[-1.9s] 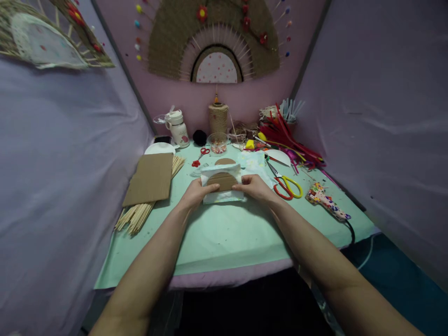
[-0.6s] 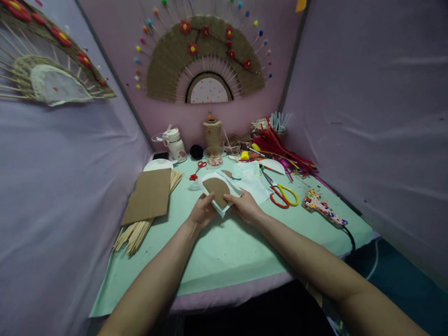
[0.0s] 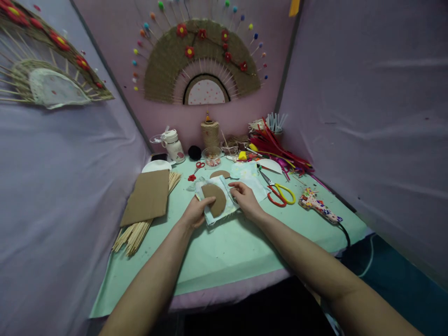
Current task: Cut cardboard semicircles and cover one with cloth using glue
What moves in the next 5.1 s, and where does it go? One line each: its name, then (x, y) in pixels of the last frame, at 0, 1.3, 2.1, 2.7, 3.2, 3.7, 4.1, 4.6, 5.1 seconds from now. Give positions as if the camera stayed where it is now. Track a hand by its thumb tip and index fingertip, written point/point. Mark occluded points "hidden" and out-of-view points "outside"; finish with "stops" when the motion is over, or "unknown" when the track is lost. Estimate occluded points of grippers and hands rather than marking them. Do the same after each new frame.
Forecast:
cardboard semicircle with white cloth backing: (215, 199) (210, 198) (199, 192) (195, 191) (198, 194) (199, 195) (199, 195) (201, 197) (204, 198)
large red and yellow scissors: (275, 189) (272, 184) (292, 198) (240, 245) (239, 242) (236, 242) (239, 240) stops
left hand: (217, 197)/(214, 189) (211, 196)/(209, 188) (198, 189)/(197, 181) (193, 190)/(193, 179) (196, 192)/(197, 184) (197, 193)/(198, 184) (198, 193)/(198, 184) (199, 195)/(200, 183) (202, 197)/(203, 185)
right hand: (230, 189)/(228, 186) (268, 192)/(269, 189) (286, 207)/(290, 202) (240, 273)/(242, 252) (238, 265)/(239, 245) (237, 257)/(240, 248) (235, 247)/(242, 250) (239, 248)/(238, 247) (234, 245)/(239, 246)

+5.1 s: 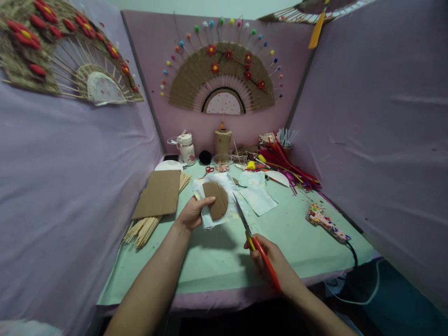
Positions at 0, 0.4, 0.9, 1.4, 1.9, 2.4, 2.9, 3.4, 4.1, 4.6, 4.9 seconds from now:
cardboard semicircle with white cloth backing: (216, 200) (216, 201) (219, 204) (220, 204) (223, 209) (223, 210) (224, 215) (224, 217) (225, 222) stops
large red and yellow scissors: (251, 239) (251, 240) (250, 235) (253, 236) (253, 234) (257, 238) (259, 237) (265, 240) (267, 240) (273, 244) (270, 242)
left hand: (216, 198)/(216, 188) (216, 199)/(216, 190) (220, 203)/(221, 195) (220, 203)/(221, 195) (224, 209)/(225, 201) (223, 210)/(225, 202) (224, 216)/(226, 209) (224, 218)/(227, 211) (226, 224)/(228, 217) (226, 222)/(228, 216) (226, 226)/(229, 219)
right hand: (246, 247)/(247, 251) (245, 249)/(248, 251) (244, 245)/(248, 246) (247, 247)/(252, 250) (248, 246)/(253, 246) (252, 249)/(255, 249) (255, 250)/(259, 248) (261, 255)/(265, 252) (261, 256)/(271, 253) (267, 257)/(275, 255) (267, 259)/(271, 253)

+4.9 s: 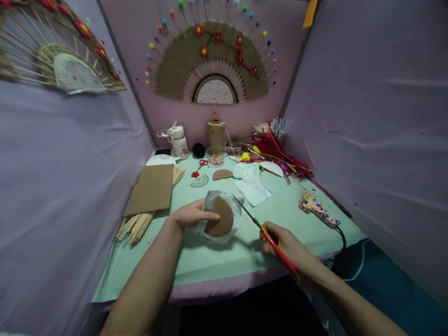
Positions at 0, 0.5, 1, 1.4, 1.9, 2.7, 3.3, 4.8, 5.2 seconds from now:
cardboard semicircle with white cloth backing: (221, 217) (221, 217) (222, 218) (224, 222) (216, 186) (205, 183) (208, 185) (213, 192) (213, 191)
large red and yellow scissors: (264, 231) (263, 230) (266, 212) (239, 191) (248, 189) (239, 215) (238, 214) (252, 223) (254, 224)
left hand: (220, 218)/(223, 211) (219, 219)/(224, 211) (221, 220)/(225, 213) (225, 221)/(233, 197) (219, 190)/(217, 176) (203, 184)/(203, 171) (207, 185)/(209, 174) (214, 193)/(215, 179) (213, 192)/(214, 178)
right hand: (261, 247)/(265, 242) (257, 245)/(267, 241) (259, 219)/(264, 226) (227, 209)/(238, 199) (228, 187)/(238, 189) (238, 224)/(232, 225) (237, 219)/(233, 225) (247, 235)/(253, 236) (249, 233)/(258, 238)

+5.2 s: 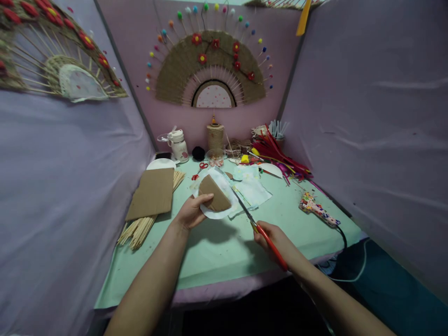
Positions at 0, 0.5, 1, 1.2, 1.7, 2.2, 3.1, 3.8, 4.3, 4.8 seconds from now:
cardboard semicircle with white cloth backing: (214, 194) (217, 198) (217, 199) (218, 199) (221, 203) (222, 208) (222, 209) (221, 214) (223, 218) (224, 215)
large red and yellow scissors: (255, 226) (255, 227) (256, 227) (255, 227) (254, 226) (253, 225) (253, 224) (257, 225) (258, 226) (269, 216)
left hand: (214, 195)/(215, 181) (217, 199)/(218, 187) (219, 199)/(219, 189) (219, 200)/(220, 189) (222, 205)/(225, 192) (222, 209)/(225, 198) (223, 210)/(226, 201) (222, 215)/(227, 205) (222, 220)/(229, 208) (225, 214)/(229, 208)
right hand: (250, 235)/(260, 240) (251, 238)/(256, 240) (249, 236)/(260, 241) (250, 236)/(257, 242) (248, 232)/(258, 240) (250, 234)/(254, 240) (249, 234)/(254, 239) (252, 232)/(258, 240) (255, 232)/(261, 242) (265, 222)/(268, 230)

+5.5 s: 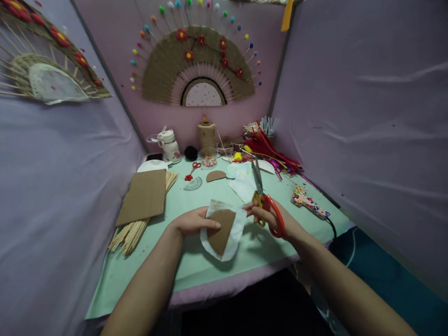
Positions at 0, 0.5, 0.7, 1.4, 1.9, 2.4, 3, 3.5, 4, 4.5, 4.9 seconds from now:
cardboard semicircle with white cloth backing: (221, 230) (212, 183) (205, 187) (193, 181) (194, 182) (195, 183) (197, 183) (195, 184) (208, 208) stops
large red and yellow scissors: (262, 197) (253, 182) (241, 186) (240, 224) (238, 223) (238, 225) (239, 225) (250, 231) (255, 236) (262, 242) (262, 241)
left hand: (222, 227)/(231, 219) (204, 194)/(211, 180) (207, 187)/(206, 180) (192, 182)/(190, 175) (194, 183)/(192, 175) (195, 184)/(194, 177) (195, 183)/(196, 176) (193, 184)/(193, 176) (205, 207)/(210, 196) stops
right hand: (249, 208)/(249, 210) (231, 187)/(240, 188) (222, 190)/(232, 191) (231, 230)/(245, 237) (230, 231)/(244, 236) (231, 231)/(244, 236) (231, 232)/(245, 236) (246, 246)/(253, 243) unknown

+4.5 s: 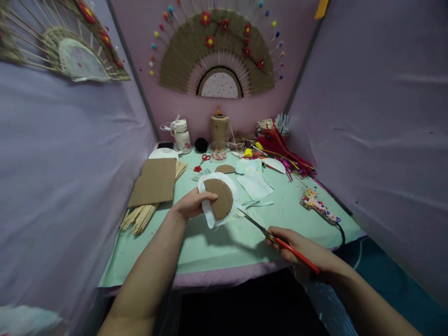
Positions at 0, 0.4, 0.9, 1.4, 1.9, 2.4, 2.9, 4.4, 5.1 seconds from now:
cardboard semicircle with white cloth backing: (219, 198) (219, 198) (219, 198) (220, 198) (217, 192) (219, 218) (220, 218) (226, 226) (225, 180)
large red and yellow scissors: (270, 237) (269, 237) (270, 236) (273, 236) (284, 236) (283, 237) (282, 238) (272, 199) (259, 186)
left hand: (217, 196)/(220, 186) (218, 196)/(221, 187) (219, 196)/(222, 188) (219, 196)/(222, 187) (216, 192)/(218, 185) (224, 219)/(229, 214) (224, 217)/(232, 209) (232, 226)/(237, 221) (226, 185)/(227, 178)
right hand: (277, 253)/(270, 249) (272, 254)/(271, 248) (269, 254)/(277, 250) (274, 252)/(280, 251) (284, 254)/(289, 247) (293, 262)/(291, 249) (293, 257)/(290, 252) (259, 219)/(266, 212) (238, 187)/(249, 189)

